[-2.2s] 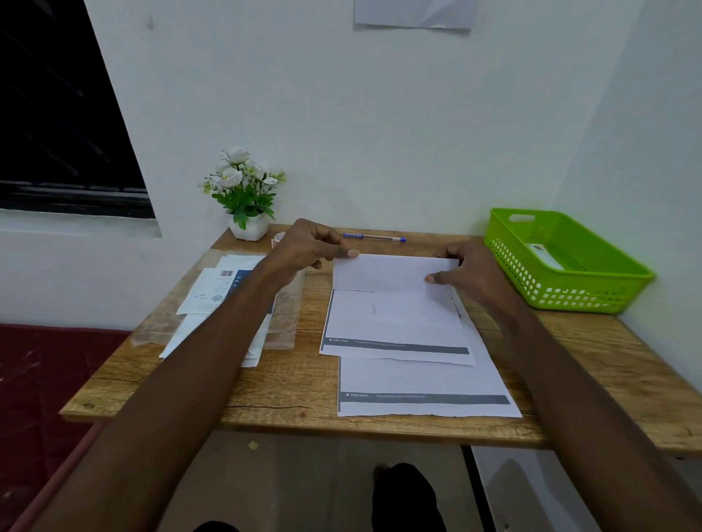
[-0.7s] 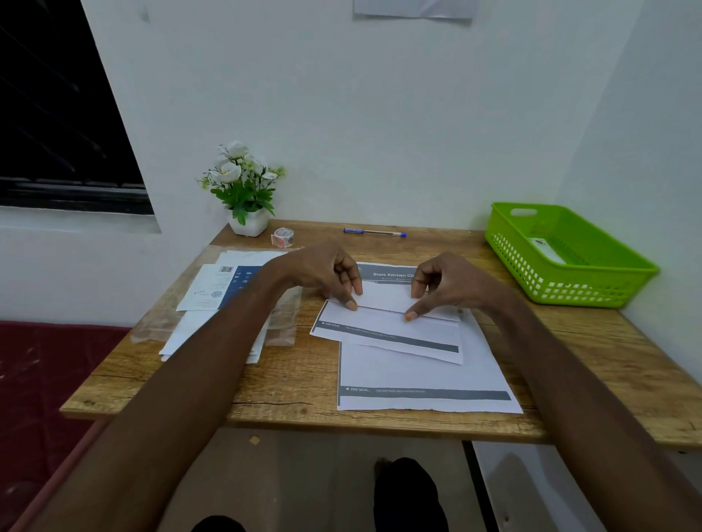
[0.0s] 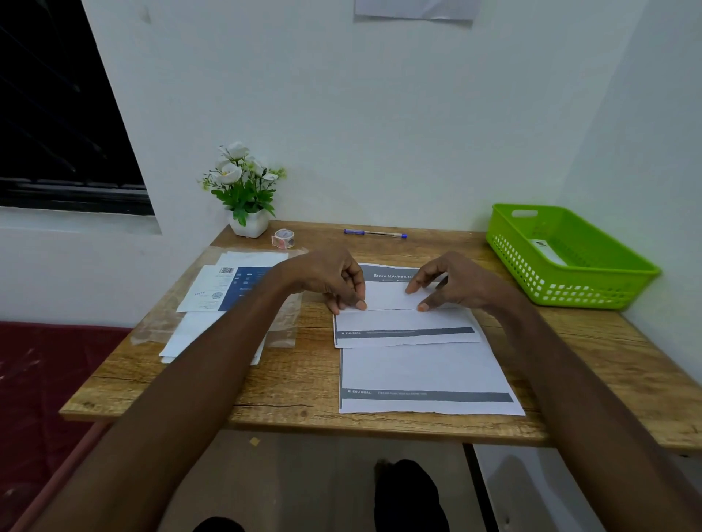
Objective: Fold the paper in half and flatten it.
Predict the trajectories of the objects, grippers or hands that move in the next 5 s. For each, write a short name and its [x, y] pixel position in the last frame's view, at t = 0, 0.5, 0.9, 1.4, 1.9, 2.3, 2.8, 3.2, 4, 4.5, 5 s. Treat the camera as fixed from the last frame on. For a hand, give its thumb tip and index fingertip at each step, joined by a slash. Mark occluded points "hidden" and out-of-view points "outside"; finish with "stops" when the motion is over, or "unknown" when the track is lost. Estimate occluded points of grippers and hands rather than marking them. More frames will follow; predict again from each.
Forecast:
white printed paper sheet: [401, 314] [382, 311] [403, 312] [403, 316] [402, 295] [401, 295] [401, 305] [396, 305] [404, 303] [404, 306] [413, 305]
left hand: [361, 309]/[358, 299] [369, 301]/[380, 286] [354, 300]/[348, 280] [348, 306]/[347, 284] [356, 276]/[351, 262] [361, 279]/[352, 270] [359, 303]/[359, 283] [356, 308]/[360, 285] [392, 303]/[379, 287] [382, 296]/[372, 298] [379, 296]/[373, 289]
right hand: [422, 312]/[412, 294] [372, 318]/[378, 279] [413, 303]/[422, 274] [434, 314]/[430, 282] [439, 295]/[443, 274] [427, 289]/[439, 279] [424, 310]/[421, 287] [425, 322]/[414, 294] [396, 313]/[384, 289] [395, 297]/[384, 292] [423, 301]/[425, 296]

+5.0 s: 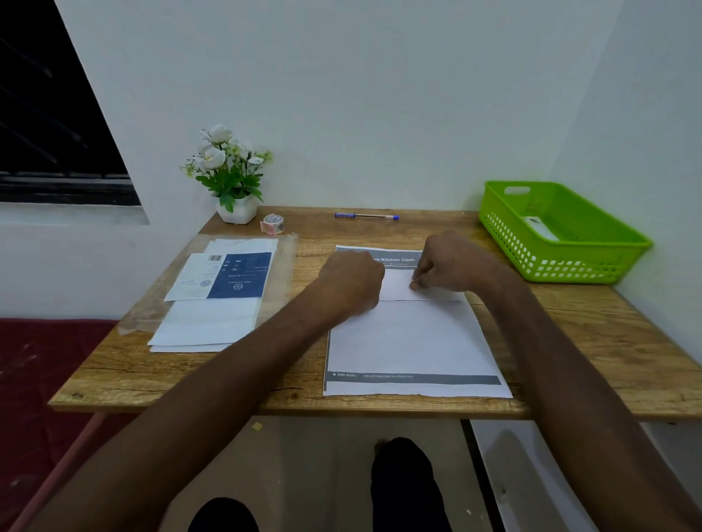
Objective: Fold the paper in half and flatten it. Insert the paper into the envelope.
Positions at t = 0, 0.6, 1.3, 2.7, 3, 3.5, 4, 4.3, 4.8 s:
white envelope: [204, 322] [204, 322] [204, 322] [230, 316] [232, 316] [227, 317] [226, 315] [224, 315] [220, 314]
left hand: [369, 278]/[364, 272] [346, 267]/[342, 256] [281, 297]/[280, 279] [208, 340]/[211, 324] [209, 339]/[207, 324] [197, 341]/[197, 328] [199, 338]/[208, 329] [195, 340]/[198, 334] [187, 346]/[183, 338]
right hand: [414, 282]/[416, 277] [427, 271]/[448, 266] [288, 306]/[292, 281] [244, 336]/[243, 328] [236, 334]/[243, 327] [244, 328]/[244, 326] [230, 335]/[238, 326] [225, 341]/[230, 322] [225, 335]/[224, 317]

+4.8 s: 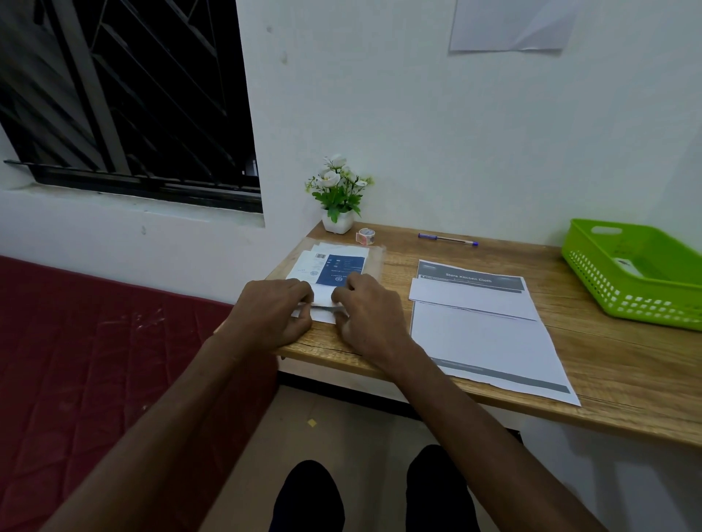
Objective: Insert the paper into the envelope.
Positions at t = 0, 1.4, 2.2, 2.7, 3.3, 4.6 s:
white envelope: [320, 299] [250, 340] [226, 335] [291, 305] [384, 286] [434, 268]
left hand: [307, 310]/[305, 304] [198, 349]/[205, 349] [120, 306]/[119, 305] [252, 308]/[256, 310] [362, 258]/[372, 259] [446, 300]/[440, 239]
right hand: [333, 309]/[333, 296] [229, 339]/[222, 310] [185, 300]/[186, 294] [304, 251]/[310, 247] [446, 251]/[446, 248] [481, 265]/[473, 262]

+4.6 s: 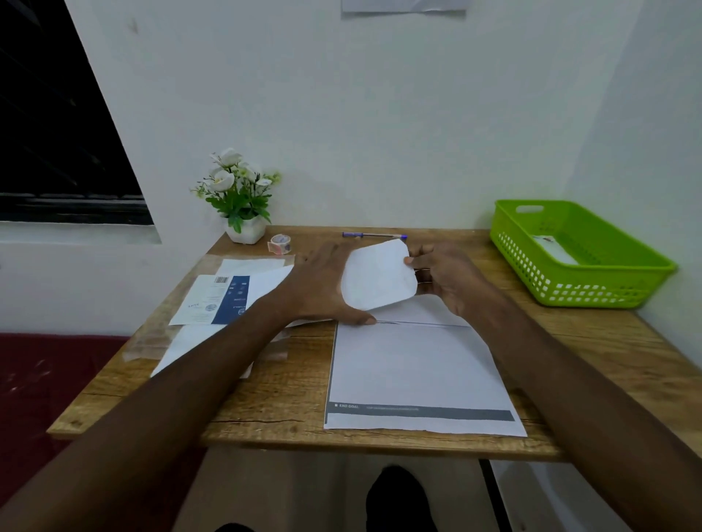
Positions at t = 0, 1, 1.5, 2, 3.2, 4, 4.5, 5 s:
white envelope: [356, 280] [352, 279] [352, 280] [353, 278] [358, 285] [365, 291] [352, 273] [330, 265]
left hand: [372, 319]/[360, 244] [368, 317]/[360, 235] [367, 318]/[359, 237] [370, 317]/[362, 232] [375, 322]/[383, 239] [381, 330]/[394, 244] [360, 308]/[365, 236] [340, 299]/[339, 232]
right hand: [408, 268]/[400, 265] [399, 280]/[403, 263] [406, 266]/[404, 262] [395, 249]/[384, 250] [394, 260]/[362, 261] [399, 264]/[365, 266] [405, 225]/[377, 244] [423, 284]/[440, 274]

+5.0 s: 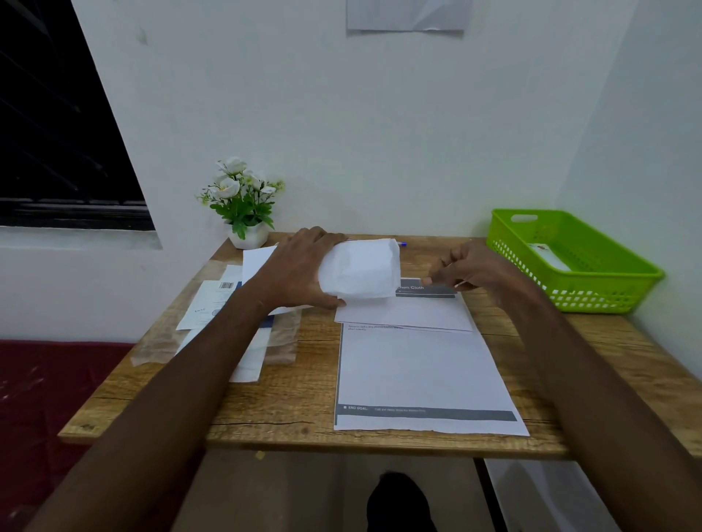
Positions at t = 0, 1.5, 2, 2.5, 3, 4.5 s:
white printed paper sheet: [404, 313] [418, 275] [433, 255] [411, 262] [405, 259] [400, 250]
white envelope: [335, 271] [311, 259] [302, 255] [310, 258] [309, 256] [343, 275]
left hand: [345, 304]/[343, 239] [324, 290]/[315, 233] [316, 286]/[307, 230] [323, 288]/[316, 229] [324, 288]/[318, 228] [357, 306]/[354, 241]
right hand: [426, 289]/[441, 280] [454, 277]/[451, 260] [469, 264]/[464, 245] [452, 268]/[451, 251] [448, 264]/[444, 245] [418, 268]/[424, 265]

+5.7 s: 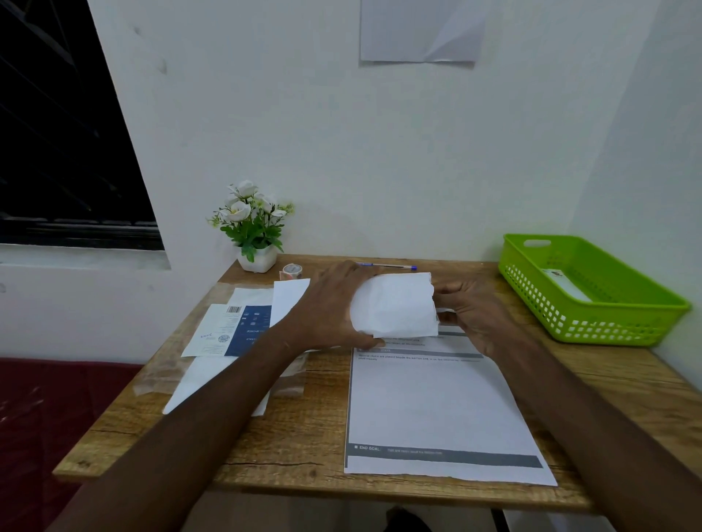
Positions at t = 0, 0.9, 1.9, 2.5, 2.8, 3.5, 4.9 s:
white envelope: [362, 307] [366, 316] [379, 320] [375, 326] [373, 326] [354, 320] [369, 327]
left hand: [381, 342]/[377, 273] [383, 354]/[390, 278] [392, 341]/[404, 305] [394, 351]/[406, 311] [405, 365]/[412, 330] [424, 370]/[428, 348] [393, 315]/[392, 302]
right hand: [422, 303]/[415, 293] [433, 299]/[431, 284] [443, 325]/[421, 293] [457, 352]/[416, 301] [445, 331]/[425, 306] [429, 334]/[430, 315] [422, 325]/[427, 314]

